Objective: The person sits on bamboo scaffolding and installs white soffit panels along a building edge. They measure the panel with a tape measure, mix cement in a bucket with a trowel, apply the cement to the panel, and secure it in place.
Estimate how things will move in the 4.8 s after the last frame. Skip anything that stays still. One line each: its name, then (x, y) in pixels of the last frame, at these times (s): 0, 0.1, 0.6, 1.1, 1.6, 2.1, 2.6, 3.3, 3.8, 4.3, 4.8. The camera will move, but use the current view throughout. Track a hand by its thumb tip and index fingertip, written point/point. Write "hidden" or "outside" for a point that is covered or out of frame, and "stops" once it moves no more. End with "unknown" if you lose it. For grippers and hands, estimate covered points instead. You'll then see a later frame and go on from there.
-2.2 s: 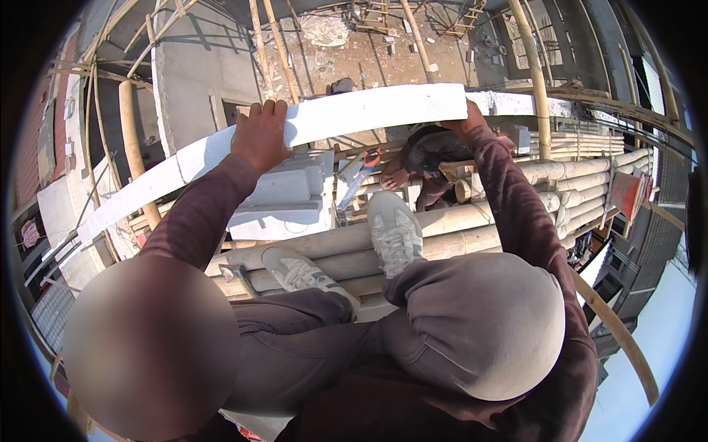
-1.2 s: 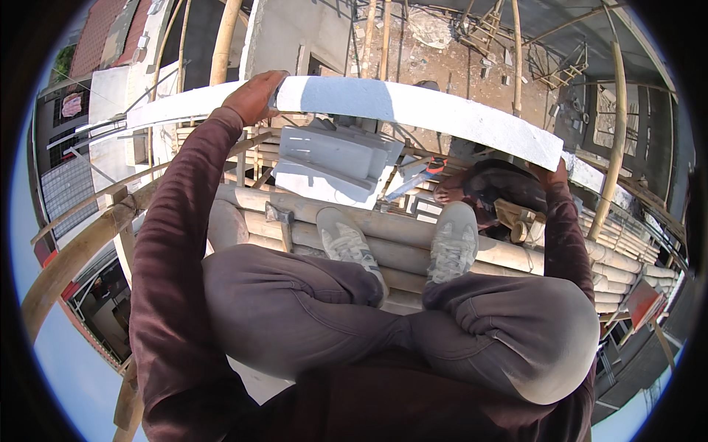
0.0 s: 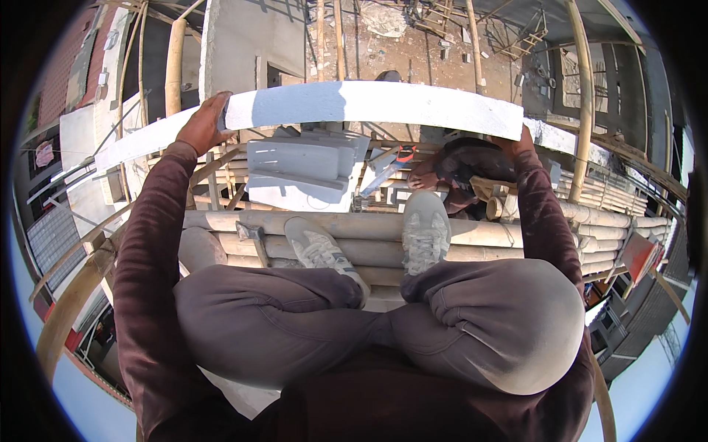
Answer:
wooden-handled hatchet hammer: (259, 245) (259, 245) (259, 245) (259, 245) (259, 245) (261, 248) (251, 237) (372, 114) (355, 120) (359, 122) (580, 160)
left hand: (228, 132)/(228, 93) (226, 135)/(225, 95) (230, 135)/(228, 95) (229, 136)/(225, 93) (243, 222)/(225, 218) (275, 255)/(257, 251) (266, 241)/(254, 240) (367, 129)/(365, 102) (354, 134)/(356, 102) (344, 144)/(353, 101) (342, 158)/(352, 104)
right hand: (491, 135)/(493, 120) (487, 134)/(490, 118) (524, 123)/(517, 120) (518, 118)/(512, 121) (525, 119)/(521, 121) (531, 119)/(530, 123) (529, 117)/(527, 119) (514, 114)/(511, 118) (446, 154)/(449, 160) (340, 114)/(335, 113) (609, 138)/(576, 121)

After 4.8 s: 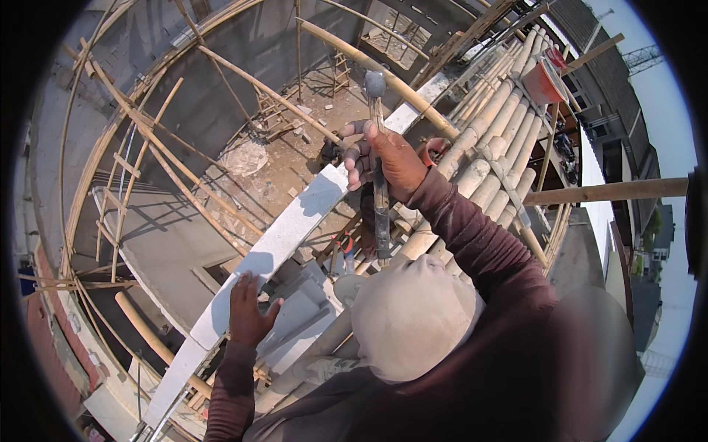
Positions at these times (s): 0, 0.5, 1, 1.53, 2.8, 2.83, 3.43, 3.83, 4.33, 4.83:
wooden-handled hatchet hammer: (378, 155) (413, 191) (383, 194) (390, 185) (371, 221) (372, 217) (362, 218) (280, 276) (239, 302) (250, 298)
left hand: (280, 310)/(253, 276) (255, 303)/(232, 268) (254, 304)/(231, 268) (254, 304)/(231, 268) (216, 348)/(193, 325) stops
right hand: (369, 119)/(347, 139) (402, 180)/(402, 186) (376, 193)/(373, 195) (383, 183)/(380, 183) (383, 218)/(380, 209) (381, 215)/(378, 207) (379, 211)/(376, 206) (315, 270)/(306, 252) (266, 295)/(269, 279) (277, 292)/(281, 275)

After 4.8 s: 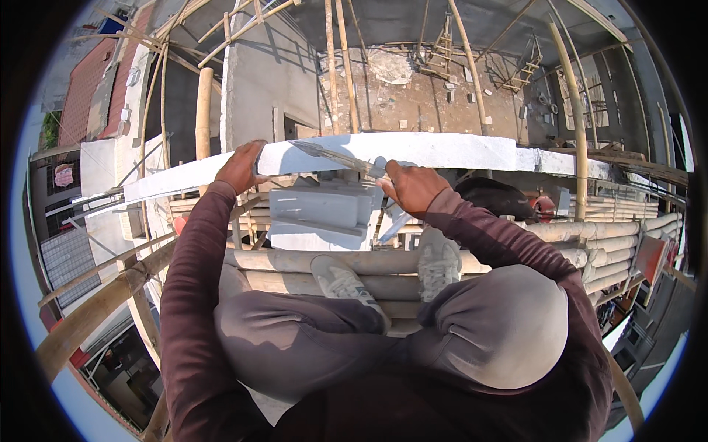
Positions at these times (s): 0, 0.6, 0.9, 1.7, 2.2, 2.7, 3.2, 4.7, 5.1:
wooden-handled hatchet hammer: (354, 165) (550, 196) (524, 201) (526, 209) (498, 189) (542, 214) (553, 205) (392, 156) (355, 142)
left hand: (265, 177)/(263, 141) (286, 180)/(287, 135) (289, 175)/(293, 135) (283, 176)/(291, 137) (282, 176)/(289, 137) (260, 180)/(259, 135) (254, 182)/(255, 144) (267, 170)/(257, 133) (272, 157)/(242, 134)
right hand: (383, 183)/(396, 173) (553, 199)/(539, 209) (532, 197)/(520, 206) (536, 218)/(543, 208) (509, 194)/(510, 192) (555, 233)/(559, 214) (557, 199)/(545, 203) (426, 177)/(428, 160) (390, 159)/(388, 139)

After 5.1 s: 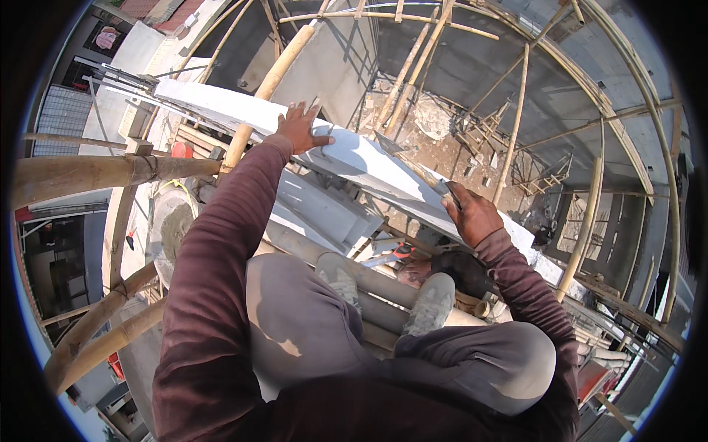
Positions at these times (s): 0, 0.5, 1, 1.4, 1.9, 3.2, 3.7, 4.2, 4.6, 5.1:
wooden-handled hatchet hammer: (426, 175) (409, 181) (482, 239) (488, 235) (434, 207) (542, 411) outside (545, 435) (545, 406) (432, 350)
white cement bucket: (175, 230) (175, 230) (175, 230) (175, 230) (175, 230) (202, 245) (261, 266) (242, 275) (243, 285) (246, 288)
left hand: (333, 143)/(316, 105) (332, 143)/(316, 105) (326, 142)/(311, 105) (330, 132)/(320, 102) (316, 213)/(309, 206) (133, 264)/(153, 270) (163, 271)/(171, 287) (177, 290)/(179, 320) (193, 314)/(210, 321) (191, 331)/(193, 345)
right hand: (447, 204)/(452, 187) (431, 207)/(435, 191) (486, 261)/(492, 247) (489, 264)/(497, 250) (459, 222)/(459, 201) (476, 432)/(484, 423) outside outside (501, 438)/(510, 426) (430, 375)/(444, 361)

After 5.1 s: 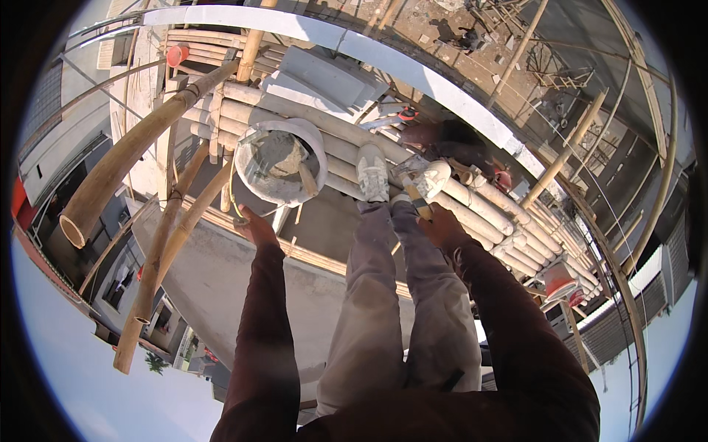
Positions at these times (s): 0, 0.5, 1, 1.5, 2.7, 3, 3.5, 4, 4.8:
wooden-handled hatchet hammer: (417, 200) (344, 199) (339, 164) (336, 153) (378, 215) hidden hidden hidden hidden
tape measure with yellow blade: hidden hidden hidden hidden hidden (438, 278) (371, 351) (426, 315) (389, 289)
left hand: (244, 206)/(241, 217) (364, 184)/(367, 188) (353, 170)/(343, 171) (347, 159)/(331, 158) (288, 392)/(294, 390) (262, 392)/(266, 388) (349, 402)/(333, 395) (460, 309)/(431, 300) (383, 282)/(366, 276)
right hand: (419, 221)/(429, 213) (355, 236)/(368, 205) (397, 235)/(407, 215) (393, 230)/(400, 210) (460, 283)/(473, 265) (451, 300)/(465, 281) (394, 337)/(355, 334) (456, 301)/(447, 284) (457, 301)/(453, 295)

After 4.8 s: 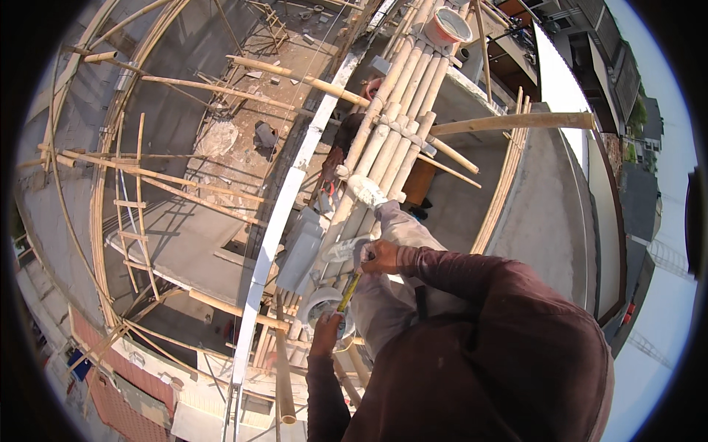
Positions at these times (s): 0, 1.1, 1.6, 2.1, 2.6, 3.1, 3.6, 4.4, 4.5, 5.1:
tape measure with yellow blade: (335, 317) (349, 225) (322, 214) (304, 203) (299, 210) stops
left hand: (339, 315)/(341, 318) (341, 232)/(345, 244) (319, 217)/(320, 223) (305, 210)/(304, 211) (302, 212)/(295, 221) (299, 209)/(295, 220) (297, 211)/(294, 225) (296, 209)/(294, 220) stops
right hand: (360, 268)/(365, 263) (380, 139)/(377, 145) (344, 151)/(344, 157) (335, 129)/(336, 131) (336, 114)/(336, 116) (330, 121)/(331, 123) stops

